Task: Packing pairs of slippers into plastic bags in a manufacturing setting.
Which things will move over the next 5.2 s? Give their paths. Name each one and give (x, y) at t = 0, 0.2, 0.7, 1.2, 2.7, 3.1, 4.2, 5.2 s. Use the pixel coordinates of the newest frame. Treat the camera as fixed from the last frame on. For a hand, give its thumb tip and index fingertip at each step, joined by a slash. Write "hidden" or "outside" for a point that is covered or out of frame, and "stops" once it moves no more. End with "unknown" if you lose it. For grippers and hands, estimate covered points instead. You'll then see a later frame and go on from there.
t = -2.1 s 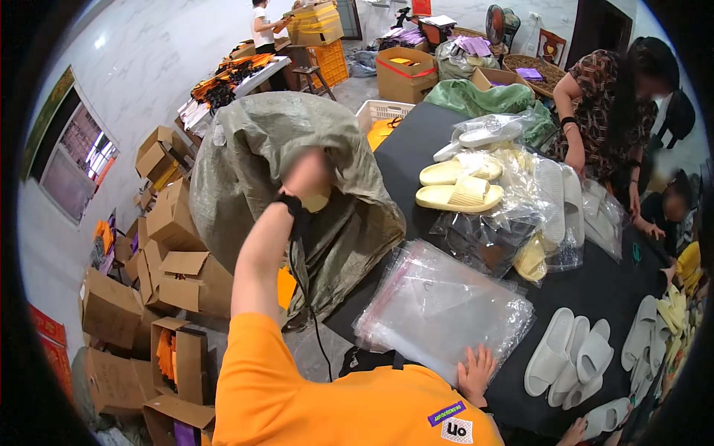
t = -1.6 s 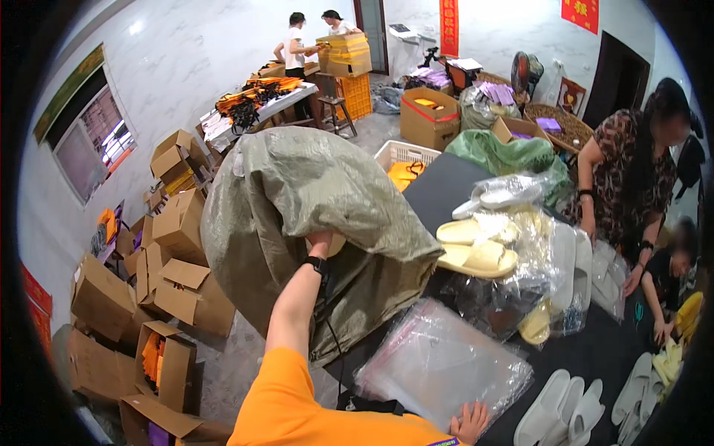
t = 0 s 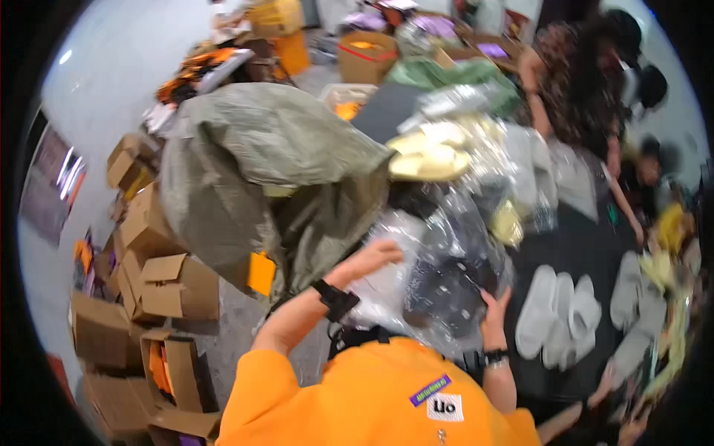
pair of black slippers: (448, 288) (450, 291) (451, 289) (420, 282) (418, 288) (418, 289) (426, 282) (416, 280)
clear plastic bag: (452, 270) (457, 281) (454, 278) (434, 278) (435, 285) (434, 286) (439, 281) (440, 279)
left hand: (411, 263)/(409, 266) (383, 259)/(382, 257) (388, 279)/(389, 274) (344, 264)/(344, 256) (366, 288)/(349, 266) (358, 294)/(344, 281) (428, 287)/(430, 269) (401, 283)/(404, 275)
right hand: (487, 300)/(504, 289) (478, 304)/(497, 298) (499, 292)/(503, 289) (478, 313)/(465, 318) (471, 319)/(476, 305) (470, 319)/(476, 306) (470, 322)/(474, 313) (480, 325)/(475, 323)

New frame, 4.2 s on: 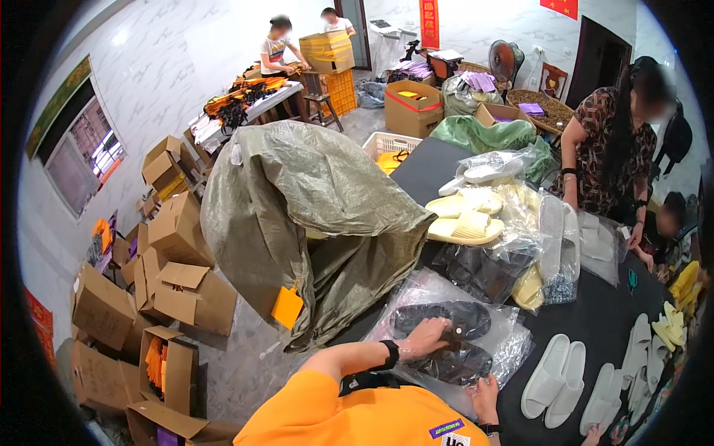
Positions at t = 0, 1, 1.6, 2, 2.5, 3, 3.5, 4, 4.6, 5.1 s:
pair of black slippers: (444, 339) (436, 336) (390, 257) (475, 292) (443, 330) (447, 352) (438, 348) (435, 334) (460, 340) (451, 337)
left hand: (445, 344)/(450, 328) (420, 337)/(425, 330) (364, 263)/(368, 249) (434, 294)/(434, 286) (442, 332)/(444, 326) (448, 351)/(449, 343) (436, 353)/(439, 343) (436, 340)/(441, 330) (458, 343)/(466, 336) (445, 343)/(452, 337)
right hand: (480, 381)/(485, 372) (489, 385)/(485, 382) (495, 395)/(506, 386) (474, 394)/(489, 379) (468, 395)/(469, 391) (472, 389)/(479, 379) (469, 394)/(476, 383) (467, 397)/(468, 393) (459, 404)/(462, 401) (460, 404)/(461, 402)

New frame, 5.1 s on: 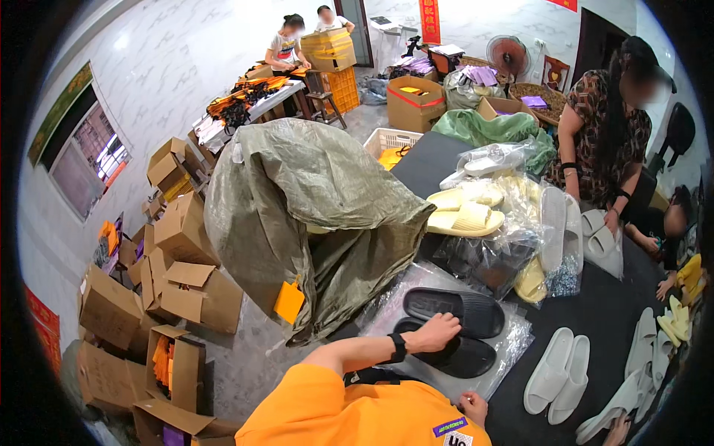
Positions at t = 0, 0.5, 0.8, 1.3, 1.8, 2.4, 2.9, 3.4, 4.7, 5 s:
pair of black slippers: (452, 330) (410, 282) (448, 318) (448, 345) (444, 346) (443, 345) (556, 345) (587, 343) stops
left hand: (445, 336)/(452, 330) (391, 286)/(392, 280) (435, 324)/(436, 316) (445, 349)/(453, 342) (442, 351)/(449, 345) (430, 309)/(433, 301) (422, 322)/(431, 302) (422, 321)/(433, 308) (413, 316)/(421, 292) (449, 302)/(457, 279)
right hand: (462, 398)/(463, 397) (460, 398)/(462, 395) (477, 390)/(495, 380) (490, 380)/(506, 368) (473, 373)/(488, 356) (471, 374)/(476, 355) (567, 383)/(577, 371) (524, 381)/(529, 374) (479, 366)/(503, 351) unknown

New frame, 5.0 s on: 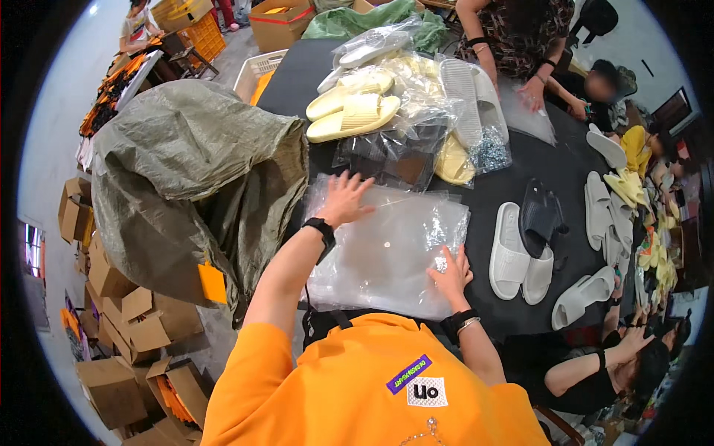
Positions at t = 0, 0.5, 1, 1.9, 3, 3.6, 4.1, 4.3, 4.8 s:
left hand: (372, 211)/(370, 183) (352, 211)/(355, 193) (368, 250)/(364, 237) (367, 223)/(371, 213) (357, 201)/(370, 187) (382, 299)/(401, 289) (366, 215)/(373, 189) (368, 209)/(368, 185) (359, 209)/(359, 190)

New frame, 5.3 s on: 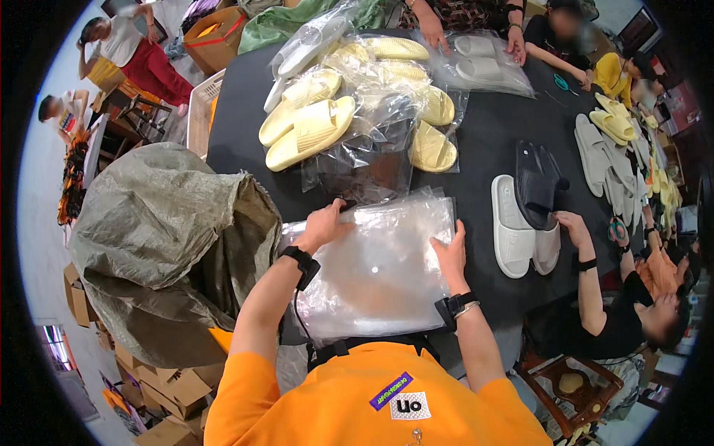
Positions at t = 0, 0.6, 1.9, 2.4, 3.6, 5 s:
pair of yellow slippers: (306, 122) (306, 122) (306, 122) (306, 122) (306, 122) (368, 246)
clear plastic bag: (327, 110) (327, 110) (327, 110) (327, 110) (327, 110) (427, 257)
left hand: (350, 228)/(343, 209) (357, 225)/(353, 209) (359, 332)/(364, 300) (347, 331)/(360, 294) (351, 311)/(363, 285) (381, 280)/(370, 243)
right hand: (434, 240)/(452, 224) (443, 247)/(454, 238) (393, 330)/(386, 307) (393, 330)/(388, 304) (438, 306)/(438, 284) (511, 245)/(493, 224)

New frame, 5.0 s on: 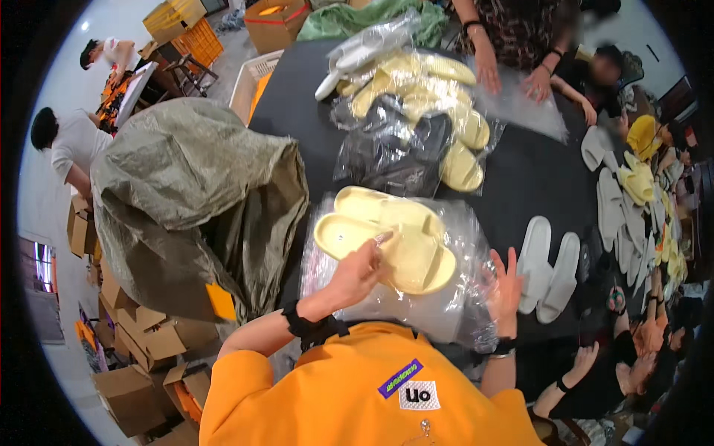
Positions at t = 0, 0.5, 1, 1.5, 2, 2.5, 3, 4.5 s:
pair of yellow slippers: (386, 239) (390, 259) (400, 263) (375, 264) (388, 265) (381, 264) (330, 271) (366, 259)
clear plastic bag: (437, 263) (421, 280) (429, 281) (458, 284) (480, 289) (489, 285) (426, 279) (398, 271)
left hand: (390, 273)/(389, 236) (365, 261)/(370, 244) (395, 276)/(390, 254) (372, 270)/(371, 252) (382, 275)/(392, 263) (378, 268)/(385, 262) (331, 271)/(338, 261) (368, 270)/(372, 259)
right hand: (516, 271)/(504, 250) (447, 288)/(458, 271) (464, 286)/(469, 289) (512, 268)/(507, 267) (490, 274)/(491, 265) (504, 265)/(495, 267) (471, 242)/(459, 245) (458, 294)/(455, 299)

